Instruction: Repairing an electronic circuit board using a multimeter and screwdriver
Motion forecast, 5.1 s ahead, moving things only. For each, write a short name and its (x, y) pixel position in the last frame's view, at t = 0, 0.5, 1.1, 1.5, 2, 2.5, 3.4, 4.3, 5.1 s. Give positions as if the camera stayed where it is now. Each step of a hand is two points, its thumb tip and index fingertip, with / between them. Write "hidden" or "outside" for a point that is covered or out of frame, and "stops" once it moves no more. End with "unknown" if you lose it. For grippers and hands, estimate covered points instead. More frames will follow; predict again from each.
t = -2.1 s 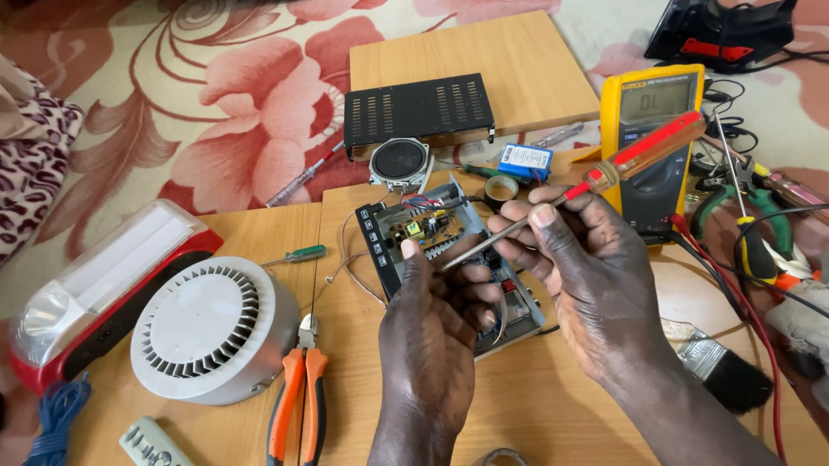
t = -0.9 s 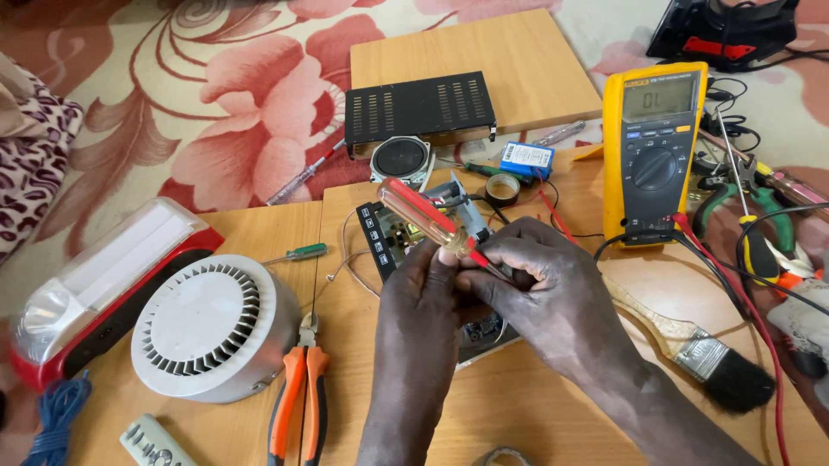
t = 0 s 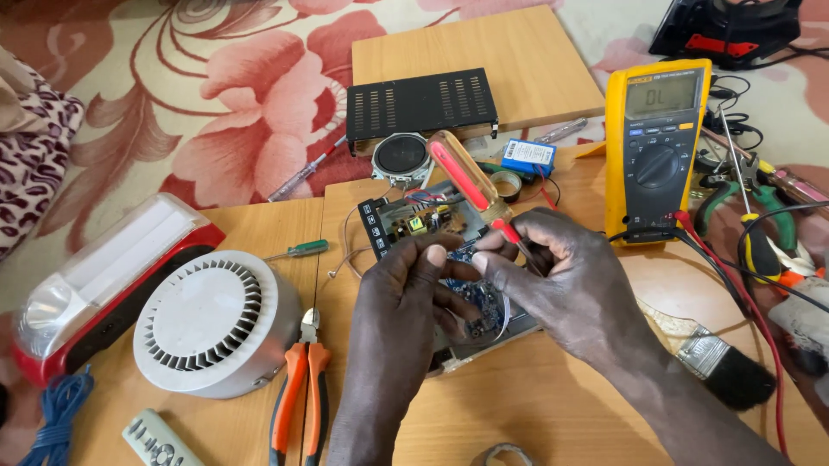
red-handled screwdriver: (500, 223) (476, 258) (481, 242) (495, 224) (501, 228) (496, 225) (495, 225) (534, 207) (536, 252)
left hand: (438, 253)/(460, 242) (461, 269)/(452, 277) (450, 270)/(454, 274) (425, 254)/(423, 256) (415, 256)/(417, 249) (428, 261)/(434, 263) (429, 259)/(433, 259) stops
right hand: (487, 272)/(485, 257) (471, 281)/(483, 271) (471, 274)/(475, 262) (491, 255)/(503, 238) (507, 257)/(511, 242) (503, 259)/(508, 247) (501, 256)/(507, 245) (538, 236)/(544, 230) (777, 136)/(791, 139)

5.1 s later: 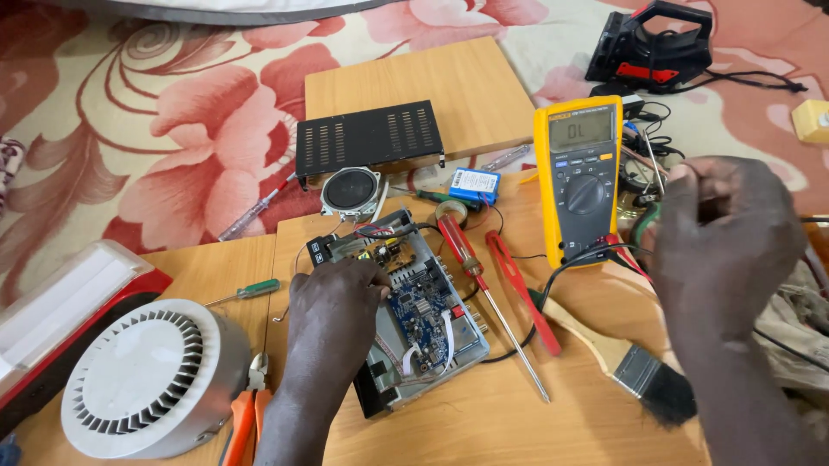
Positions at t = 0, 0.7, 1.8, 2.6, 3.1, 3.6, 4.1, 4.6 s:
yellow and black screwdriver: (657, 175) (690, 233) (689, 217) (776, 191) (781, 160) (783, 157) (496, 228) (553, 220)
left hand: (380, 292)/(385, 293) (381, 296)/(386, 296) (381, 296)/(386, 294) (379, 297)/(386, 295) (381, 297)/(385, 298) (379, 297)/(389, 291) (382, 292)/(389, 279) (319, 254)/(390, 256)
right hand: (686, 172)/(697, 175) (690, 259)/(723, 219) (694, 234)/(707, 210) (816, 170)/(785, 197) (754, 157)/(778, 138) (790, 232)/(779, 225) (464, 247)/(469, 214) (539, 224)/(535, 200)

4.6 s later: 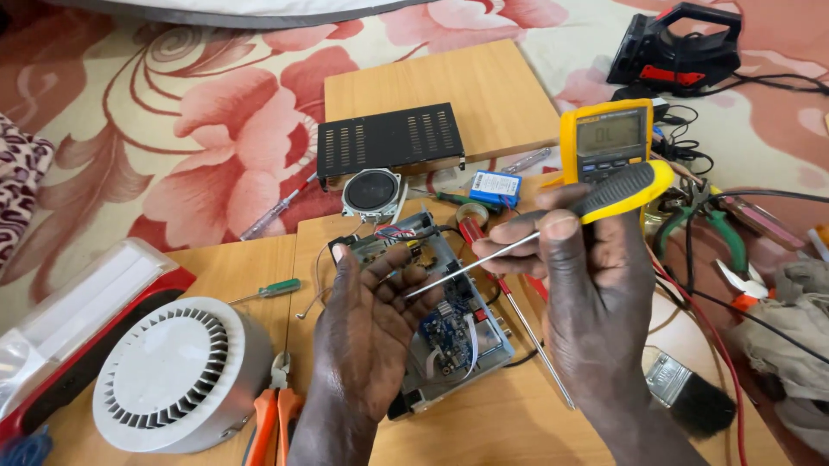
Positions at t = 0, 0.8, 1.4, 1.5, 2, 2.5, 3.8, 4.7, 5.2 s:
yellow and black screwdriver: (570, 221) (598, 201) (587, 191) (591, 189) (590, 185) (593, 187) (460, 264) (455, 268) (453, 271)
left hand: (331, 252)/(401, 255) (426, 279)/(440, 264) (423, 274)/(430, 271) (422, 271)/(427, 271) (416, 270)/(428, 269) (413, 264)/(433, 262) (368, 253)/(384, 257) (421, 347)/(420, 324) (422, 346)/(421, 324)
right hand: (557, 225)/(551, 200) (579, 201)/(577, 181) (536, 215)/(529, 204) (541, 212)/(535, 199) (540, 214)/(534, 202) (546, 215)/(544, 203) (458, 305)/(440, 295) stops

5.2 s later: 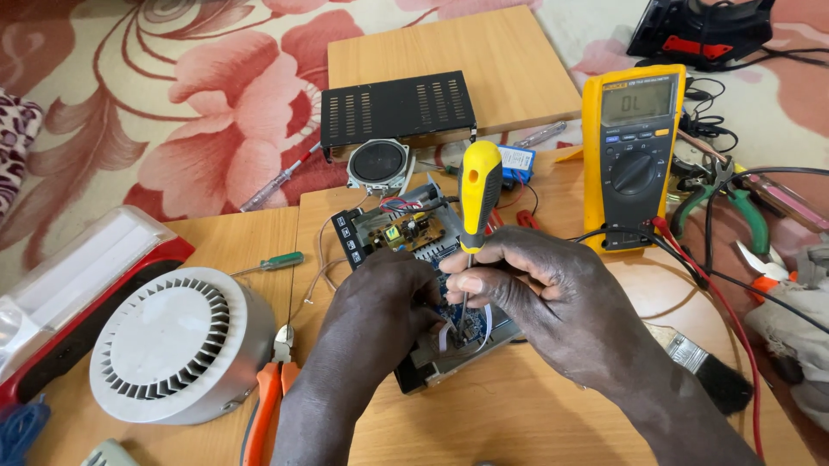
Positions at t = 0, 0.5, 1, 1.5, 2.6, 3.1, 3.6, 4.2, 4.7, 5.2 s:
yellow and black screwdriver: (470, 246) (466, 253) (452, 268) (438, 276) (439, 275) (455, 270) (453, 277) (451, 271) (456, 271) (458, 268)
left hand: (432, 325)/(431, 302) (433, 325)/(435, 302) (435, 325)/(436, 304) (435, 309)/(435, 285) (428, 315)/(433, 291) (440, 326)/(426, 308) (438, 319)/(434, 300) (437, 320)/(429, 305) stops
right hand: (470, 286)/(450, 269) (469, 292)/(449, 275) (458, 310)/(445, 296) (446, 322)/(454, 308) (448, 321)/(448, 310) (461, 313)/(444, 305) (451, 325)/(456, 309) (460, 318)/(452, 310) stops

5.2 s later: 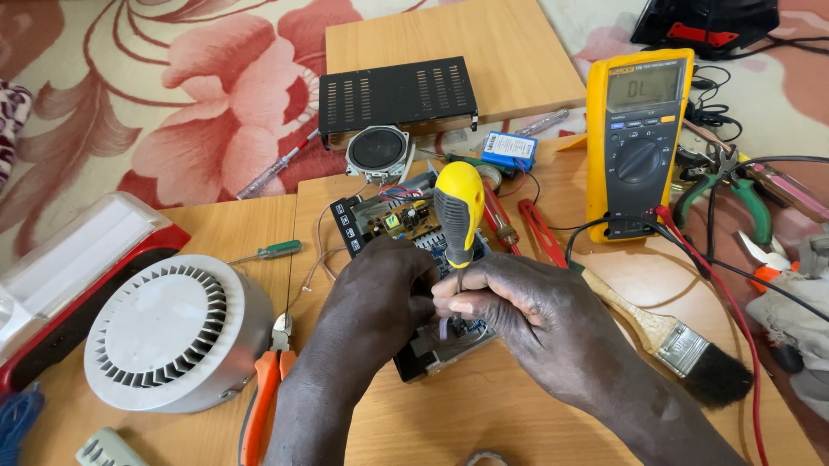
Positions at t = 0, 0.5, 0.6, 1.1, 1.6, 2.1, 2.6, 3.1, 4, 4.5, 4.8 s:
yellow and black screwdriver: (459, 259) (460, 264) (460, 265) (454, 268) (448, 275) (468, 253) (568, 142) (484, 261) (799, 117) (778, 169) (733, 175)
left hand: (432, 313)/(425, 298) (433, 315)/(425, 299) (430, 315)/(424, 300) (431, 313)/(426, 300) (432, 312)/(434, 284) (430, 310)/(422, 302) (440, 313)/(430, 308) (475, 259)/(485, 264) (501, 246)/(477, 242) (496, 267)/(473, 234) (496, 270)/(477, 237)
right hand: (463, 307)/(446, 299) (463, 308)/(452, 301) (462, 308)/(452, 305) (460, 311)/(449, 304) (444, 327)/(463, 313) (455, 310)/(469, 297) (566, 216)/(570, 204) (532, 238)/(527, 215) (816, 176)/(810, 156) (812, 181)/(813, 186) (737, 190)/(752, 198)

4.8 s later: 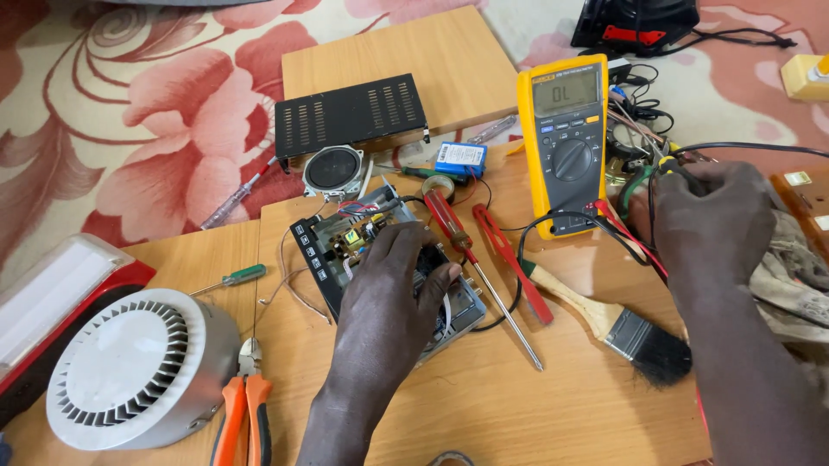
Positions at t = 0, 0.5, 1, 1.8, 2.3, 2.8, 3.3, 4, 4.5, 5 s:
yellow and black screwdriver: (668, 164) (650, 186) (666, 179) (673, 163) (678, 151) stops
left hand: (452, 271)/(433, 241) (453, 273)/(433, 242) (452, 274)/(434, 241) (453, 274)/(434, 244) (457, 272)/(435, 244) (413, 244)/(411, 232) (424, 245)/(416, 235) (425, 247)/(422, 242) stops
right hand: (674, 178)/(689, 184) (648, 198)/(669, 203) (669, 185)/(695, 192) (608, 146)/(618, 138) (564, 161)/(593, 152) (573, 175)/(569, 147) (579, 175)/(561, 154) (568, 169)/(554, 156) (575, 164)/(559, 157) (579, 162)/(555, 157)

